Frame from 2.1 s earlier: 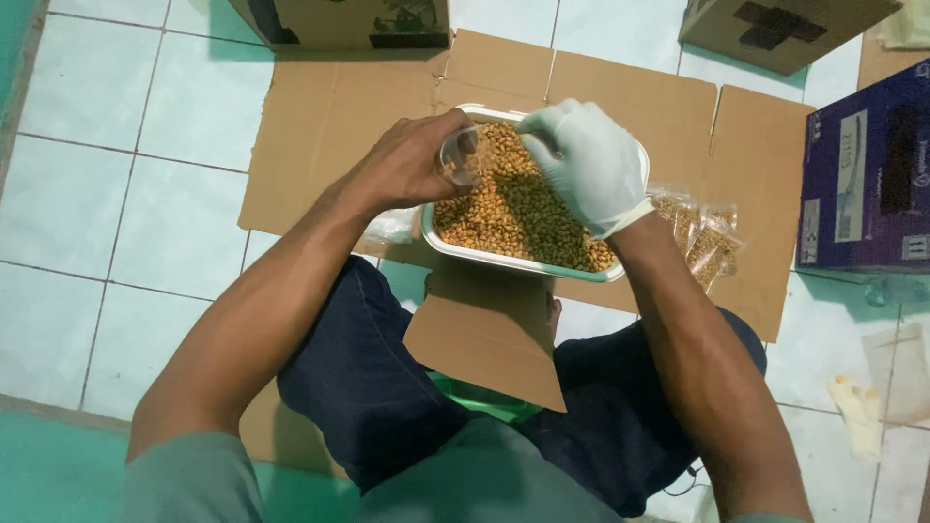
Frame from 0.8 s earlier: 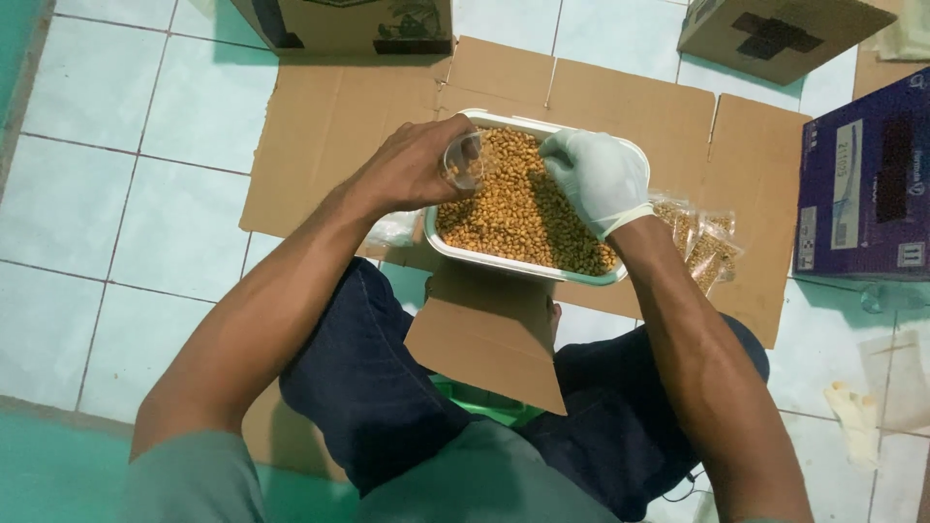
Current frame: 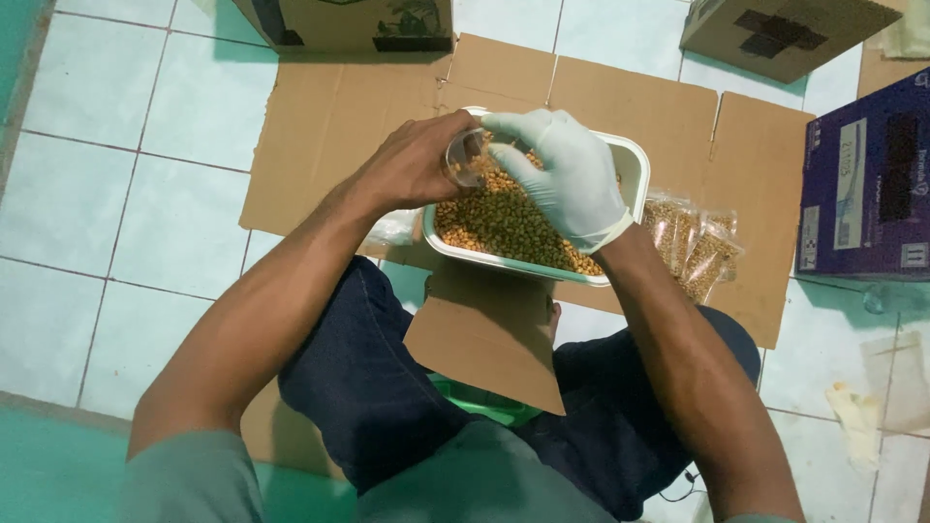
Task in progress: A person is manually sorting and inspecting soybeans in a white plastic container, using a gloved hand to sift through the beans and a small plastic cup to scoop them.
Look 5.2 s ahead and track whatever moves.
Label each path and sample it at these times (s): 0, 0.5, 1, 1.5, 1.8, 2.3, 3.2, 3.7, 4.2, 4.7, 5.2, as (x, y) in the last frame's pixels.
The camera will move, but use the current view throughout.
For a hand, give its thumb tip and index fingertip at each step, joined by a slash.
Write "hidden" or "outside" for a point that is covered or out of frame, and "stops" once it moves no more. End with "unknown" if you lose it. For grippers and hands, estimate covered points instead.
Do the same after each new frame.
small clear plastic bag of soybeans: (468, 160) (447, 142) (408, 133) (458, 139) (466, 150) (460, 144) (459, 146) (462, 148) (468, 154) (474, 146) (470, 144)
left hand: (476, 183)/(472, 145) (467, 171)/(458, 130) (437, 127)/(431, 95) (484, 170)/(471, 132) (480, 180)/(476, 137) (476, 174)/(465, 135) (472, 177)/(461, 138) (472, 179)/(465, 140) (477, 180)/(472, 146) (479, 174)/(473, 134) (477, 171)/(471, 133)
right hand: (499, 149)/(486, 125) (546, 190)/(550, 171) (555, 184)/(558, 178) (534, 125)/(535, 111) (507, 148)/(498, 129) (614, 162)/(612, 158) (555, 193)/(549, 180) (554, 180)/(546, 170) (539, 145)/(540, 130) (525, 127)/(523, 111) (539, 173)/(537, 159)

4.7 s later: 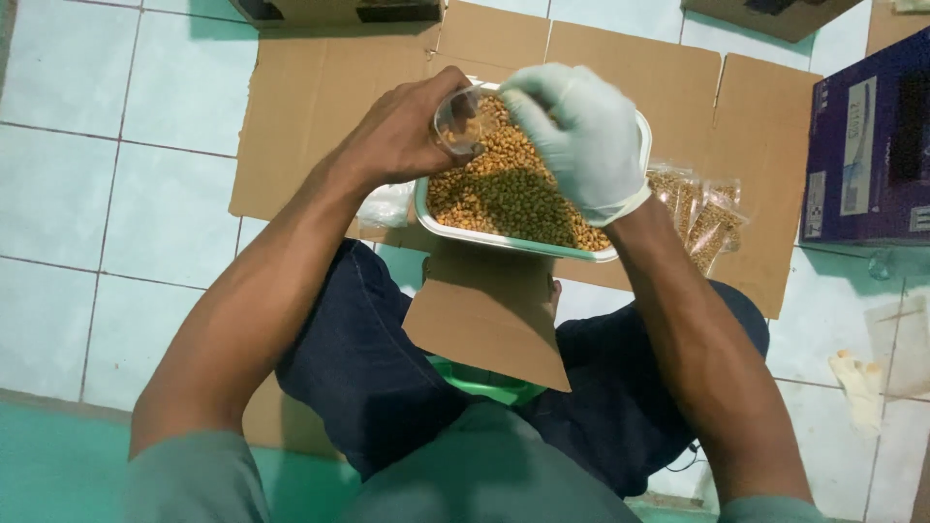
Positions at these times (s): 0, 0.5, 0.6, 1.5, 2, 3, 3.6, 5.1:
right hand: (515, 102)/(512, 86) (532, 152)/(530, 138) (534, 154)/(534, 145) (489, 130)/(485, 107) (526, 151)/(524, 114) (515, 123)/(510, 113) (513, 107)/(515, 96) (483, 136)/(478, 118)

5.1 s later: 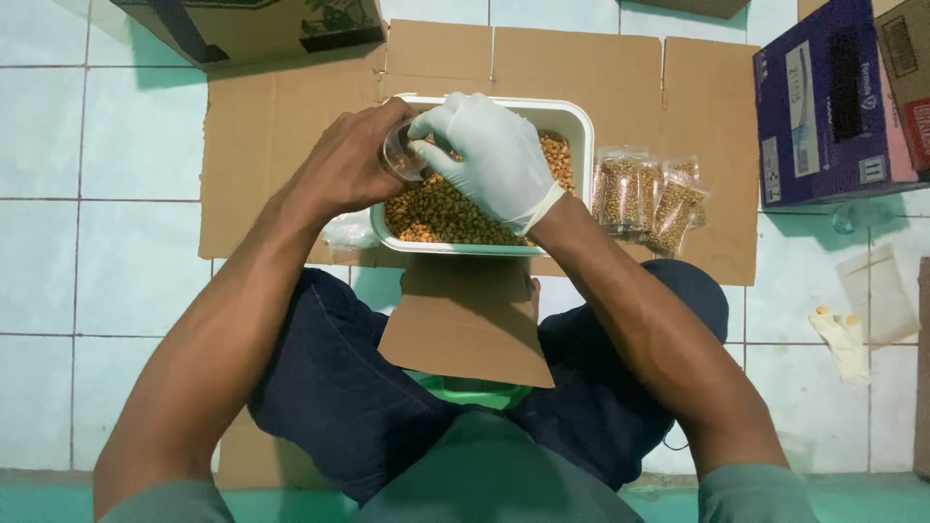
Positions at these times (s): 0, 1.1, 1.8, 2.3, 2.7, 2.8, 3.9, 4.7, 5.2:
small clear plastic bag of soybeans: (404, 151) (354, 129) (342, 130) (313, 126) (315, 128) (324, 133) (392, 132) (324, 143) (318, 146)
left hand: (419, 175)/(417, 134) (401, 137)/(376, 100) (373, 123)/(373, 91) (258, 66)/(310, 61) (280, 82)/(320, 63) (335, 102)/(346, 77) (426, 161)/(401, 115) (360, 138)/(346, 110) (350, 152)/(337, 117)
right hand: (428, 149)/(420, 132) (491, 164)/(491, 158) (486, 111)/(491, 109) (494, 115)/(500, 114) (495, 115)/(503, 114) (493, 113)/(502, 111) (414, 115)/(411, 105) (480, 174)/(480, 164) (477, 156)/(485, 153)

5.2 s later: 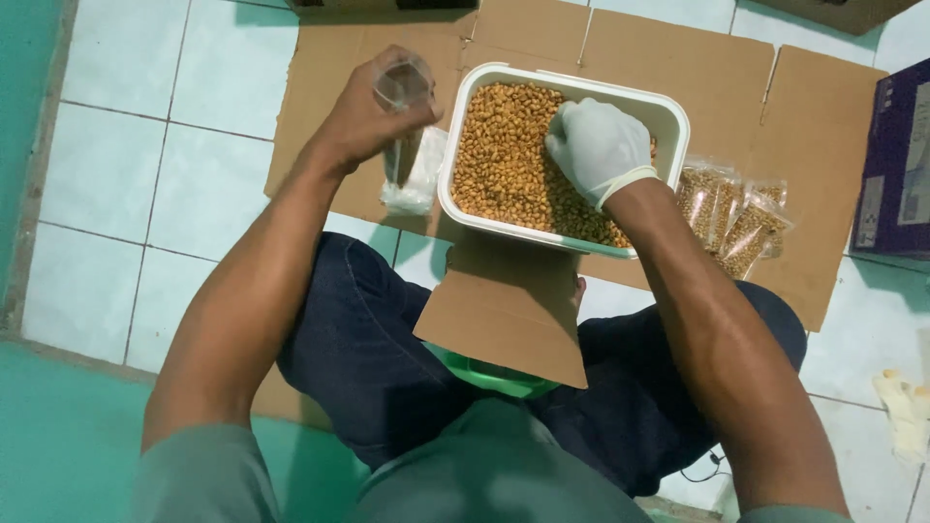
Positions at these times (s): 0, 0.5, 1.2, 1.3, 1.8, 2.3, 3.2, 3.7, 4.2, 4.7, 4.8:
small clear plastic bag of soybeans: (403, 108) (462, 123) (461, 107) (451, 98) (459, 99) (482, 111) (538, 112) (559, 120) (561, 118) (557, 113) (553, 113)
left hand: (433, 118)/(426, 81) (468, 149)/(465, 109) (474, 135)/(470, 92) (471, 126)/(459, 82) (473, 130)/(465, 82) (493, 131)/(489, 90) (560, 143)/(554, 89) (565, 145)/(557, 101) (559, 149)/(556, 100) (556, 143)/(556, 93) (563, 136)/(554, 94)
right hand: (557, 141)/(564, 139) (503, 103)/(506, 95) (552, 134)/(567, 120) (560, 148)/(568, 134) (559, 137)/(570, 136) (509, 111)/(504, 93) (607, 154)/(620, 139) (600, 144)/(610, 137) (609, 98)/(609, 79) (603, 93)/(606, 69) (629, 77)/(628, 62)

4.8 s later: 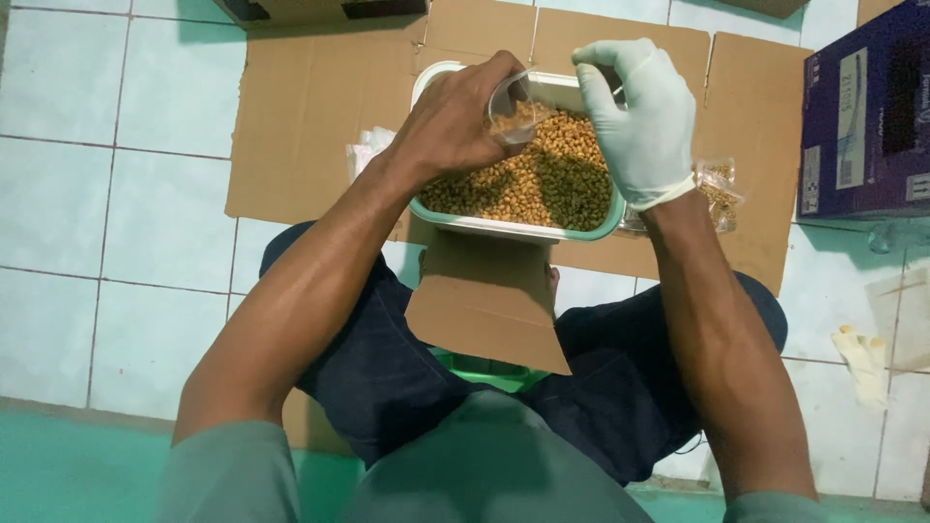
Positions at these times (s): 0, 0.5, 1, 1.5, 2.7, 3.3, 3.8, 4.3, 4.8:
right hand: (587, 73)/(584, 58) (560, 145)/(561, 128) (563, 133)/(569, 130) (557, 79)/(563, 63) (568, 104)/(572, 96) (559, 149)/(561, 140) (563, 106)/(572, 107) (529, 87)/(534, 72) (531, 82)/(540, 67)

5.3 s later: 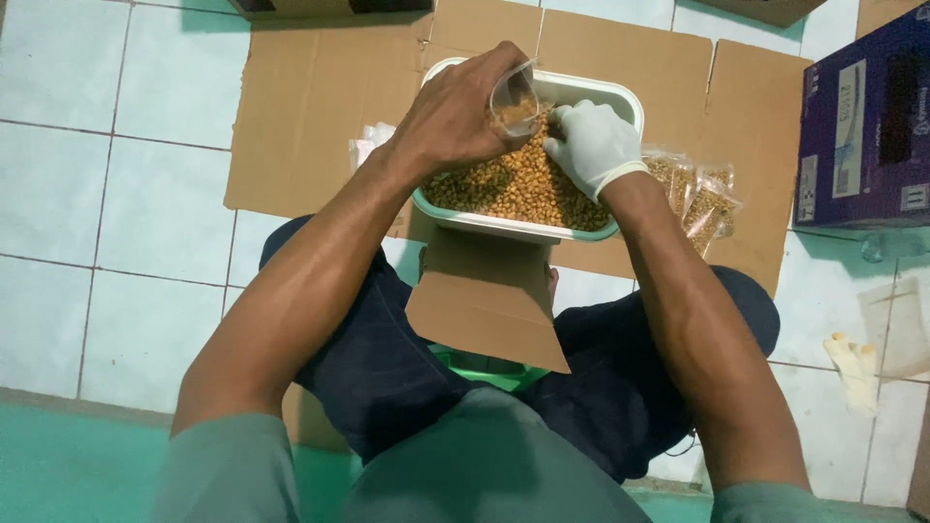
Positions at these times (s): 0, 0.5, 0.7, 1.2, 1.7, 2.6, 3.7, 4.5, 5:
left hand: (536, 130)/(519, 83) (529, 138)/(516, 85) (529, 135)/(518, 86) (526, 137)/(517, 91) (520, 143)/(516, 93) (521, 139)/(511, 89) (526, 139)/(512, 81) (520, 145)/(512, 94) (518, 138)/(512, 89)
right hand: (553, 145)/(559, 127) (559, 135)/(567, 125) (556, 141)/(562, 121) (565, 131)/(569, 123) (564, 86)/(562, 68) (570, 99)/(572, 86) (546, 156)/(551, 150) (536, 106)/(536, 84) (560, 95)/(558, 69)

